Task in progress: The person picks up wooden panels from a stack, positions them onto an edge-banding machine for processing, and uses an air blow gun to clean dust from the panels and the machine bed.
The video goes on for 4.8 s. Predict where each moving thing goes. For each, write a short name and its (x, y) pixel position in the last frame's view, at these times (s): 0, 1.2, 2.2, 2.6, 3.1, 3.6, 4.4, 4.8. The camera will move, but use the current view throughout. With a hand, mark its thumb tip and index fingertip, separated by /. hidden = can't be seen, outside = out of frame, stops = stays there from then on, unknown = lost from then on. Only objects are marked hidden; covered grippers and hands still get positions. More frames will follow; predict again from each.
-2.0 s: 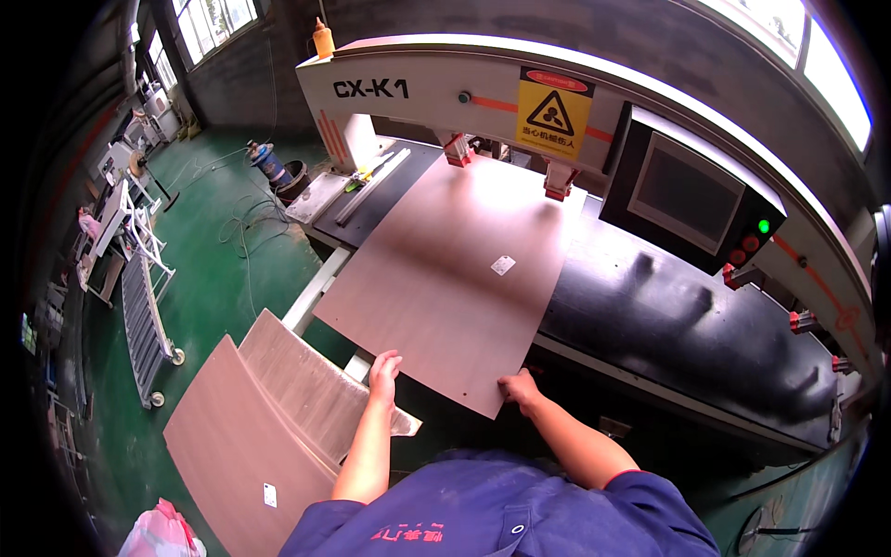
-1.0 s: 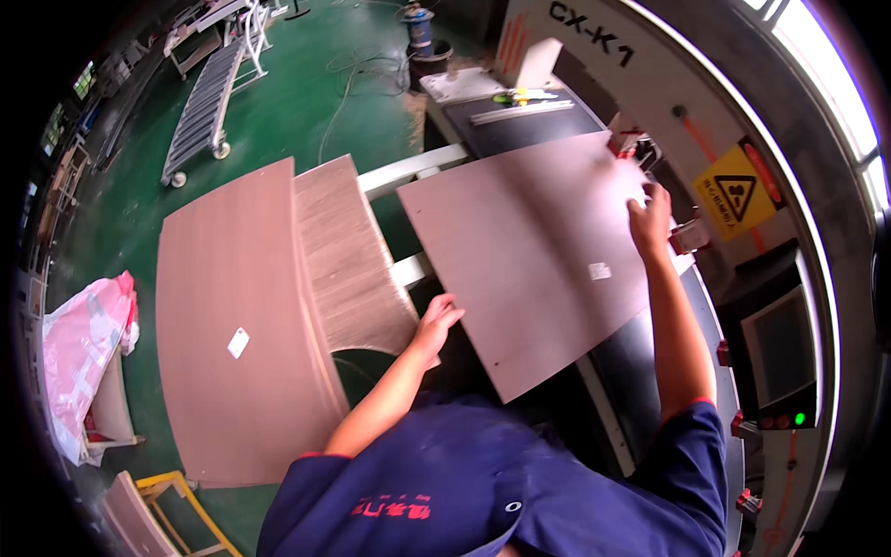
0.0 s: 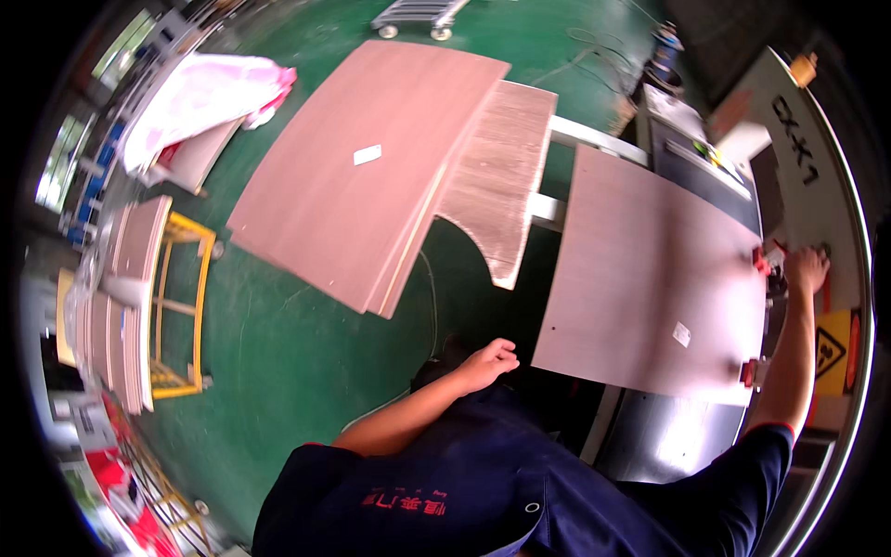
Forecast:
brown wooden panel with white label: (362, 167) (362, 167) (364, 185) (364, 190) (394, 204) (482, 394) (496, 488) (504, 489)
left hand: (514, 362)/(513, 350) (297, 319)/(298, 314) (254, 196)/(255, 221) (245, 204)/(253, 224) (251, 191)/(265, 205) (374, 239)/(382, 262) (453, 385)/(440, 378) (473, 388)/(462, 382)
right hand: (798, 256)/(804, 256) (464, 368)/(468, 362) (386, 329)/(402, 327) (407, 314)/(416, 328) (398, 370)/(405, 380) (375, 512)/(369, 498) (383, 549)/(384, 537) (381, 541)/(385, 533)

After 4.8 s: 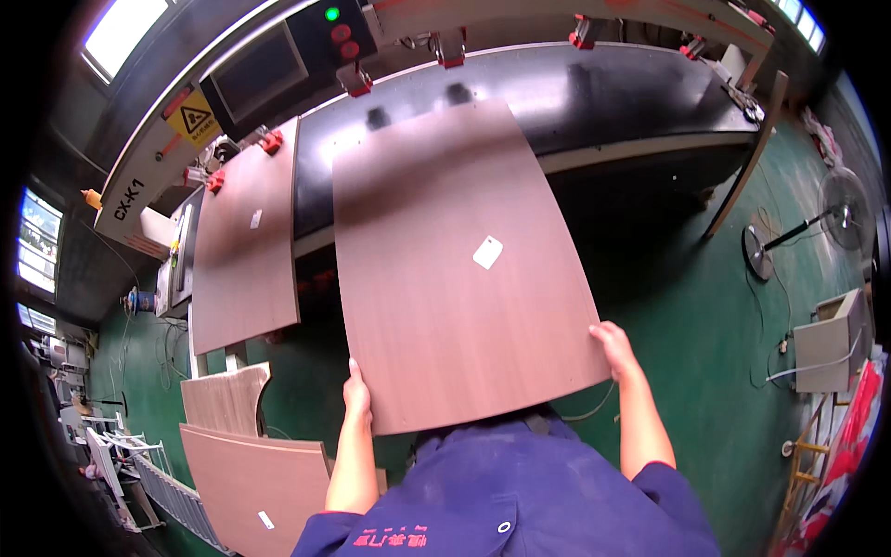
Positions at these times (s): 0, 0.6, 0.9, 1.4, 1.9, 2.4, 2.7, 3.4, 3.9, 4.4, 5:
brown wooden panel with white label: (452, 265) (460, 286) (488, 294) (468, 284) (317, 265) (290, 245) (330, 266) (457, 248) (456, 256) (453, 266) (446, 256)
metal air blow gun with hose: hidden (572, 300) (572, 300) (572, 300) (572, 300) (562, 306) (587, 310) (781, 236) (764, 267) (557, 239) (474, 210)
left hand: (353, 360)/(373, 368) (329, 368)/(345, 371) (392, 429)/(420, 429) (428, 398)/(445, 394) (380, 430)/(395, 441) (408, 402)/(415, 418) (409, 402)/(420, 410) (444, 367)/(451, 364) (450, 369)/(454, 376) (472, 382)/(484, 377) (480, 378)/(490, 369)
right hand: (593, 327)/(588, 329) (542, 379)/(535, 371) (537, 376)/(526, 370) (536, 417)/(527, 407) (595, 338)/(593, 337) (582, 341)/(587, 336) (591, 331)/(592, 333) (768, 276)/(753, 257) (775, 265)/(764, 255) (557, 239)/(549, 262) (461, 202)/(465, 224)

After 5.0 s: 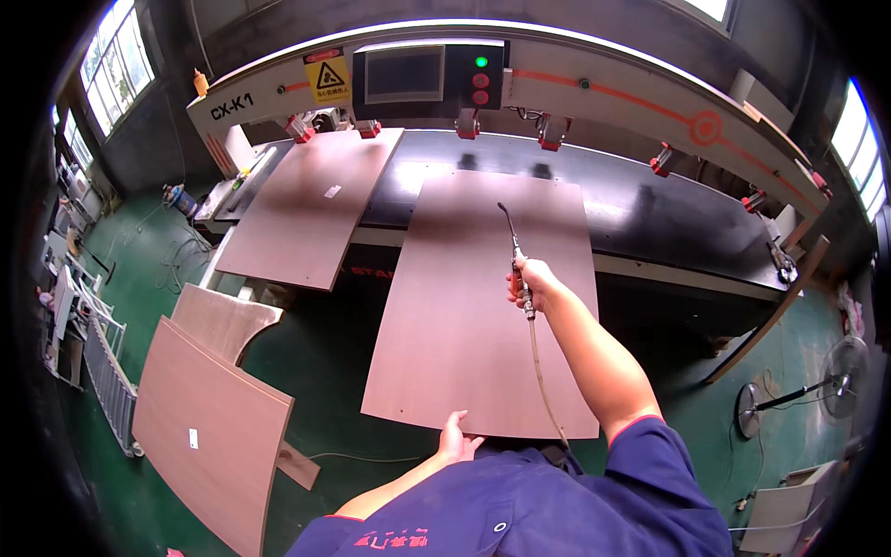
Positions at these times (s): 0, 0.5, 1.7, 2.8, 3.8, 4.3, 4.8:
brown wooden panel with white label: (484, 295) (505, 266) (503, 233) (504, 223) (500, 230) (505, 227) (500, 222)
metal air blow gun with hose: (521, 272) (648, 287) (591, 325) (615, 159) (615, 165) (608, 215) (564, 281)
left hand: (463, 411)/(474, 409) (472, 367)/(483, 370) (491, 307)/(497, 318) (493, 316)/(512, 337) (487, 316)/(509, 335) (484, 314)/(504, 332) (480, 324)/(490, 335)
right hand: (516, 257)/(512, 277) (657, 271)/(644, 281) (598, 321)/(585, 334) (610, 143)/(605, 163) (606, 147)/(600, 164) (602, 201)/(597, 210) (569, 270)/(551, 272)

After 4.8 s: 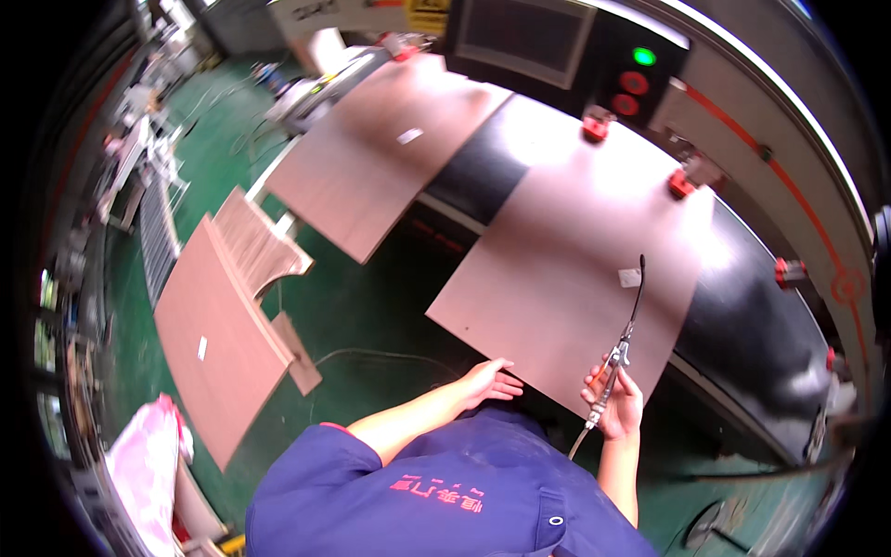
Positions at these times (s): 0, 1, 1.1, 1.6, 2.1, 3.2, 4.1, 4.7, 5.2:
brown wooden panel with white label: (376, 153) (366, 157) (364, 159) (359, 161) (343, 170) (312, 186) (304, 182) (323, 179) (345, 170)
metal air blow gun with hose: (614, 365) (478, 238) (465, 223) (420, 215) (450, 223) (487, 207) (456, 194) (470, 254) (469, 267)
left hand: (507, 362)/(514, 369) (353, 235)/(367, 237) (356, 234)/(365, 236) (357, 240)/(369, 242) (339, 251)/(353, 255) (239, 276)/(253, 287) (222, 278)/(231, 297) (247, 233)/(255, 250) (266, 201)/(272, 216)
right hand: (622, 368)/(604, 356) (480, 232)/(465, 245) (468, 219)/(455, 232) (422, 222)/(416, 236) (451, 218)/(439, 232) (475, 195)/(475, 205) (431, 195)/(442, 198) (450, 244)/(460, 250) (448, 256)/(456, 261)

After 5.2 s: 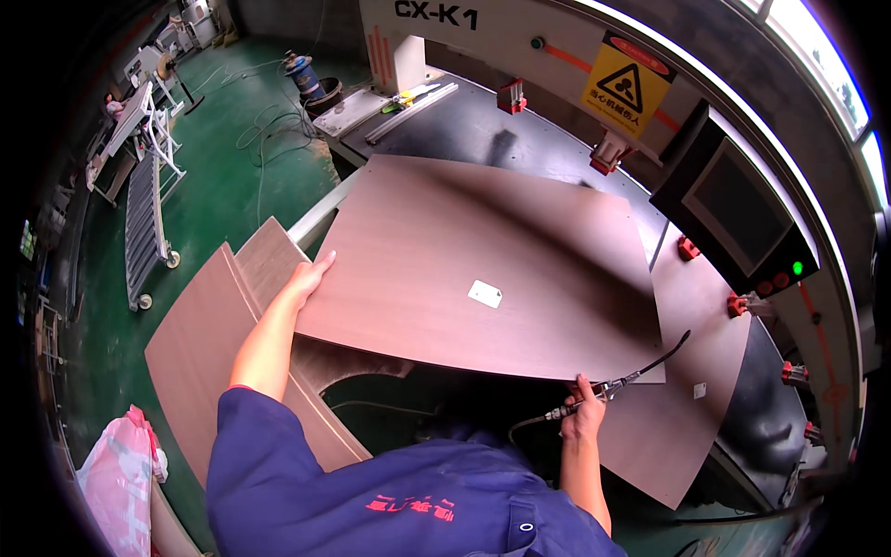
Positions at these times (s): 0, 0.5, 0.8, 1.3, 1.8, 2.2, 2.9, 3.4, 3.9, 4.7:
brown wooden panel with white label: (487, 262) (477, 261) (484, 263) (512, 274) (501, 289) (536, 306) (527, 299) (530, 290) (515, 287) (500, 273)
metal air blow gun with hose: (603, 390) (580, 392) (575, 393) (563, 395) (650, 401) (618, 367) (606, 385) (608, 411) (662, 434) (641, 372)
left hand: (333, 254)/(331, 270) (316, 256)/(299, 251) (424, 353)/(429, 360) (466, 338)/(492, 335) (412, 324)/(433, 318) (411, 324)/(430, 316) (387, 320)/(404, 318) (408, 328)/(421, 323) (444, 334)/(460, 330) (462, 339)/(481, 336)
right hand: (581, 376)/(587, 381) (555, 380)/(559, 384) (549, 378)/(554, 381) (535, 398)/(531, 395) (630, 404)/(624, 402) (603, 368)/(599, 370) (592, 391)/(586, 381) (592, 412)/(586, 408) (663, 426)/(641, 443) (634, 366)/(628, 393)

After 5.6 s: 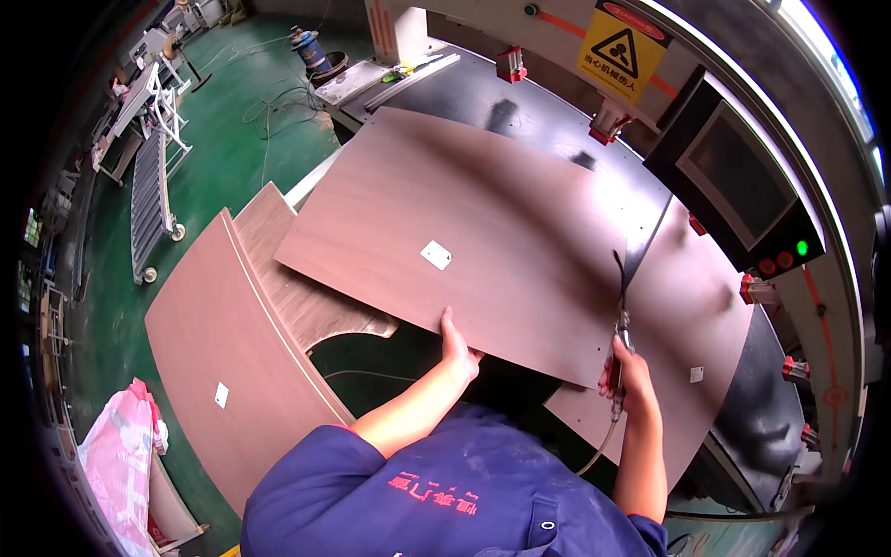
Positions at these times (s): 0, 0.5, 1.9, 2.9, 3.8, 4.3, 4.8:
brown wooden panel with white label: (471, 237) (471, 232) (530, 258) (548, 261) (530, 279) (500, 271) (482, 234)
metal air blow gun with hose: (621, 341) (625, 364) (617, 438) (535, 434) (681, 357) (629, 406) (538, 398)
left hand: (448, 308)/(470, 309) (441, 300)/(464, 301) (462, 315)/(474, 308) (472, 297)/(484, 301) (413, 351)/(440, 356) (354, 308)/(354, 319) (349, 217)/(327, 221)
right hand: (619, 338)/(609, 365) (606, 362)/(608, 372) (574, 441)/(592, 444) (511, 448)/(523, 449) (671, 349)/(668, 368) (610, 414)/(610, 423) (517, 404)/(521, 416)

